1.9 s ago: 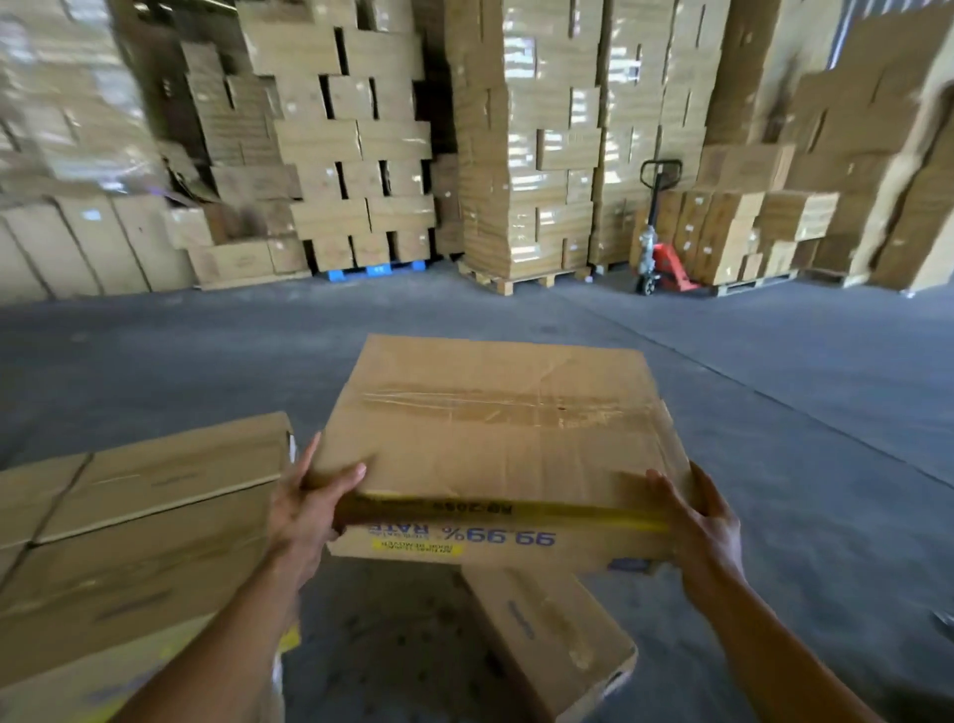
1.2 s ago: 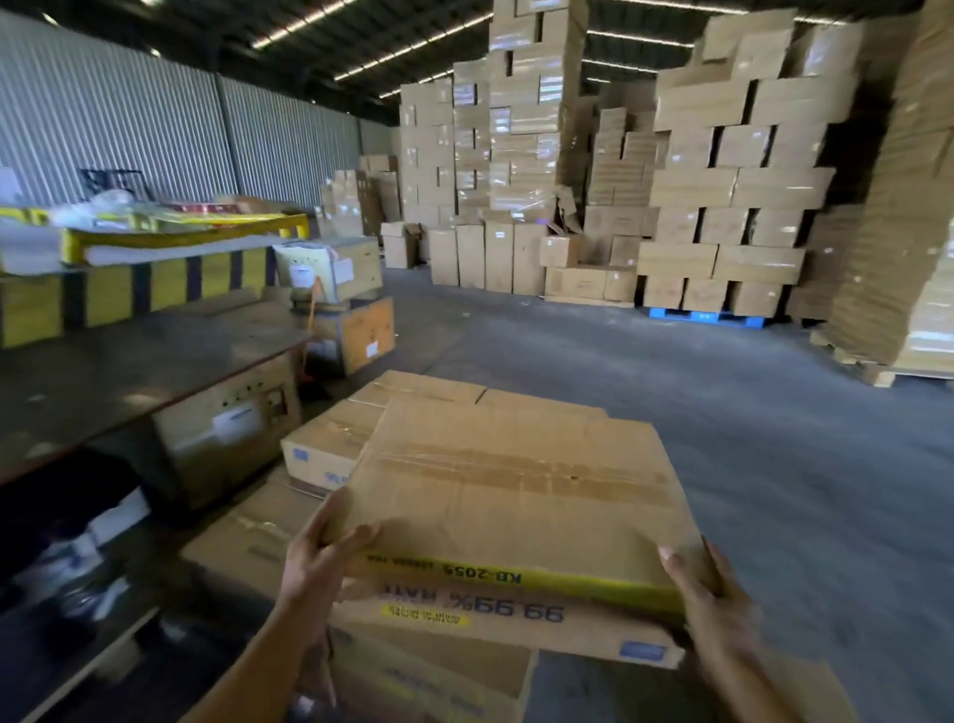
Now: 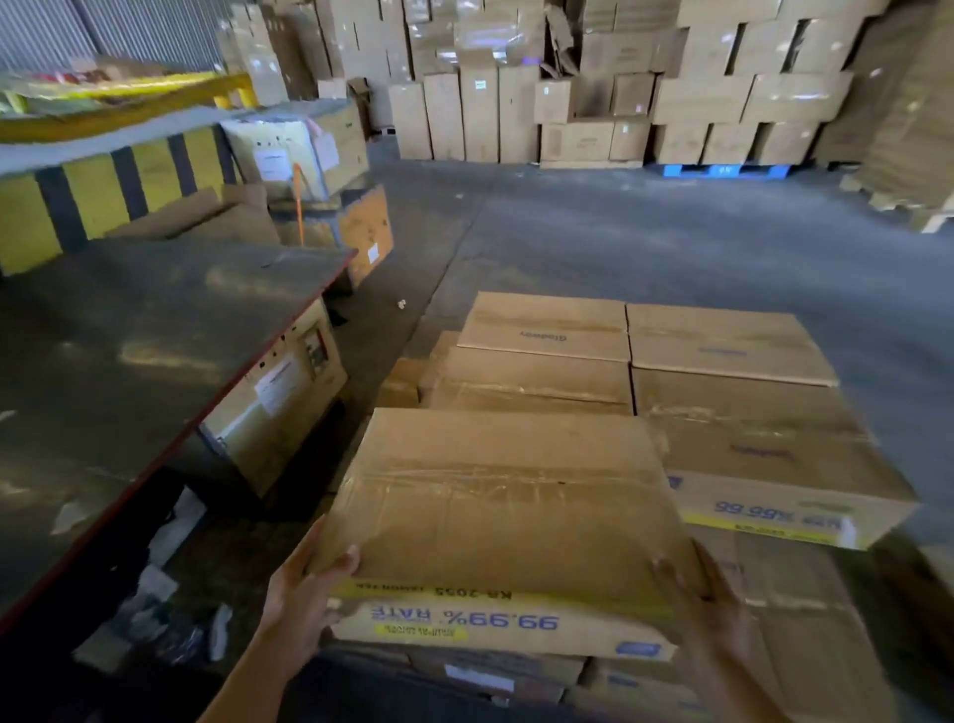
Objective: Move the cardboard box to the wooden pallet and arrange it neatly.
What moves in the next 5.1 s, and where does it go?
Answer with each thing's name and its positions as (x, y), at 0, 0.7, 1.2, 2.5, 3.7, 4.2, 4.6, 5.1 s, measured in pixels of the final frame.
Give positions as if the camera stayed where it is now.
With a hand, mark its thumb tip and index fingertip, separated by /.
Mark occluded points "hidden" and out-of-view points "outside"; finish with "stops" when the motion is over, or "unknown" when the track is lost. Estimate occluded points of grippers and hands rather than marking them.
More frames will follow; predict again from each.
left hand: (364, 547)/(333, 521) (369, 544)/(352, 521) (389, 563)/(372, 530) (538, 545)/(524, 499) outside outside outside/(941, 538) outside/(948, 556)
right hand: (652, 557)/(685, 544) (616, 573)/(651, 571) (618, 595)/(655, 588) outside outside outside outside outside

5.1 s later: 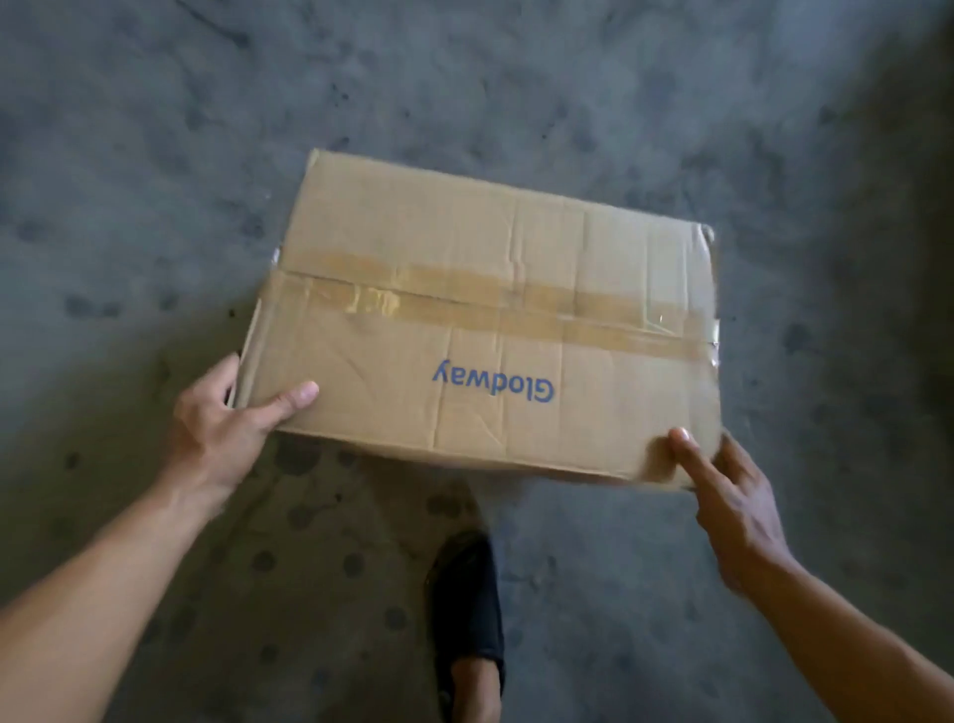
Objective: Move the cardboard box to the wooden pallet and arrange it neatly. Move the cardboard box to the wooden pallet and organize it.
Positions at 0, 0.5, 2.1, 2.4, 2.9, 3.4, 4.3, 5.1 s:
Glodway box with pink stripe: (489, 321) (765, 359) hidden hidden hidden hidden hidden hidden

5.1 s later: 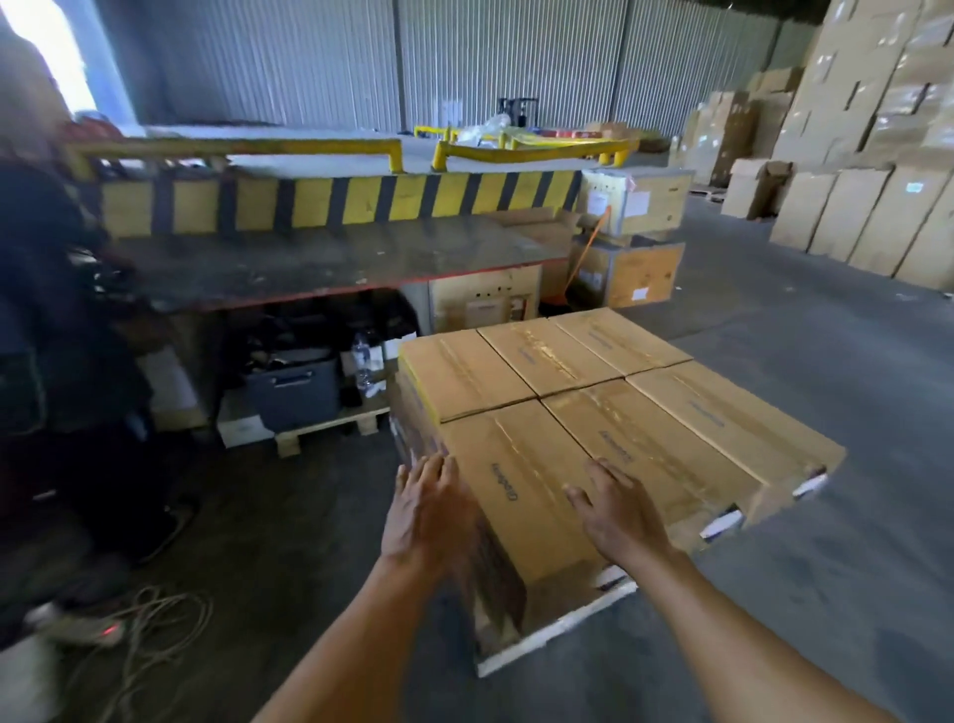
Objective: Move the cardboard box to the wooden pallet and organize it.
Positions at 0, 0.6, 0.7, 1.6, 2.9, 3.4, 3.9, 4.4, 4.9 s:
Glodway box with pink stripe: (522, 499) (522, 499) (522, 499) (546, 521) (534, 492) (534, 488) (533, 490) (534, 501) (537, 511)
KB-2055 lemon tea cardboard box: hidden hidden hidden (562, 614) (536, 567) (532, 560) stops
left hand: (463, 484)/(458, 464) (667, 598)/(636, 580) (678, 625)/(646, 606) (584, 626)/(558, 603) (549, 580)/(541, 558) (543, 572)/(540, 554) (544, 574)/(536, 552) (538, 572)/(534, 551) (575, 604)/(563, 582)
right hand: (567, 482)/(584, 459) (709, 536)/(700, 513) (700, 549)/(691, 534) (584, 600)/(593, 565) (547, 553)/(550, 533) (543, 543)/(546, 522) (536, 533)/(539, 511) (537, 535)/(539, 515) (582, 591)/(580, 562)

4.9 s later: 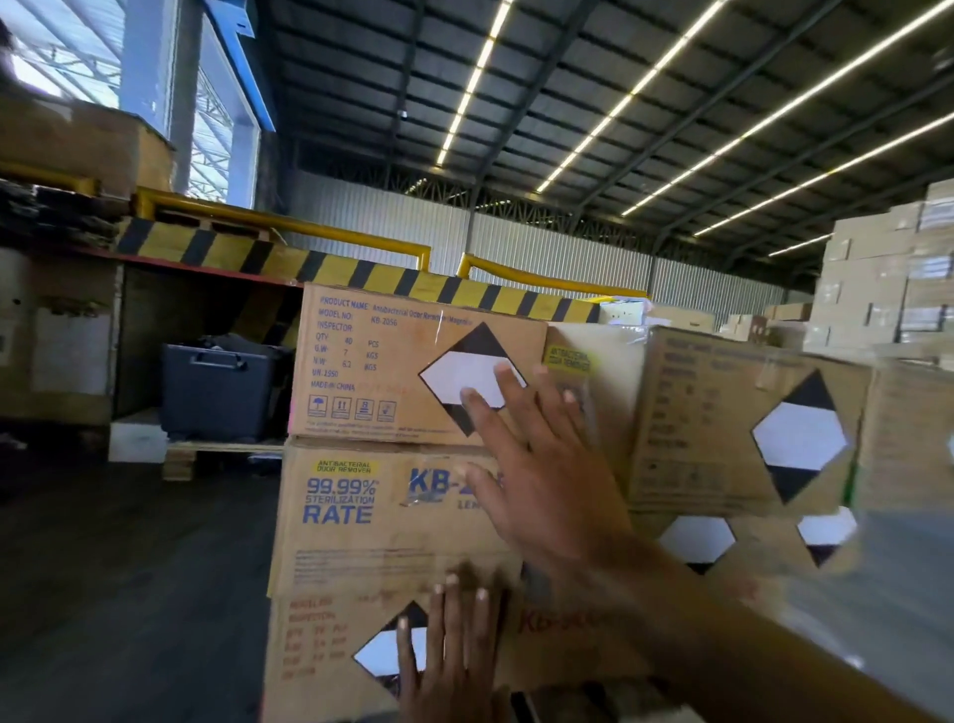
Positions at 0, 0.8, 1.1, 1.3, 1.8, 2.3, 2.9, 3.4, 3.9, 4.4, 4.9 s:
Glodway lemon tea box with yellow stripe: (723, 425) (831, 438) (819, 437) (800, 433) (688, 405) (654, 393) (618, 386) stops
Glodway box with green stripe: (912, 440) (912, 440) (912, 440) (912, 440) (912, 440) (912, 440) (912, 440) (912, 440) (912, 440) (923, 443) (935, 446)
cardboard box with diamond label: (656, 549) (656, 549) (654, 561) (625, 556) (604, 526) (593, 507) stops
pink-striped box with diamond label: (812, 540) (812, 540) (812, 540) (812, 540) (812, 540) (812, 540) (812, 540) (812, 540) (812, 540) (807, 547) (801, 555)
left hand: (485, 659)/(467, 604) (721, 687)/(675, 577) (726, 633)/(671, 570) (681, 636)/(645, 551) (614, 577)/(614, 511) (589, 554)/(607, 495) (584, 551)/(592, 496) (597, 561)/(604, 503) unknown
right hand: (461, 463)/(466, 385) (777, 457)/(774, 386) (747, 469)/(779, 391) (744, 471)/(769, 391) (656, 448)/(674, 383) (631, 434)/(646, 375) (597, 418)/(615, 366) (601, 417)/(609, 362) unknown

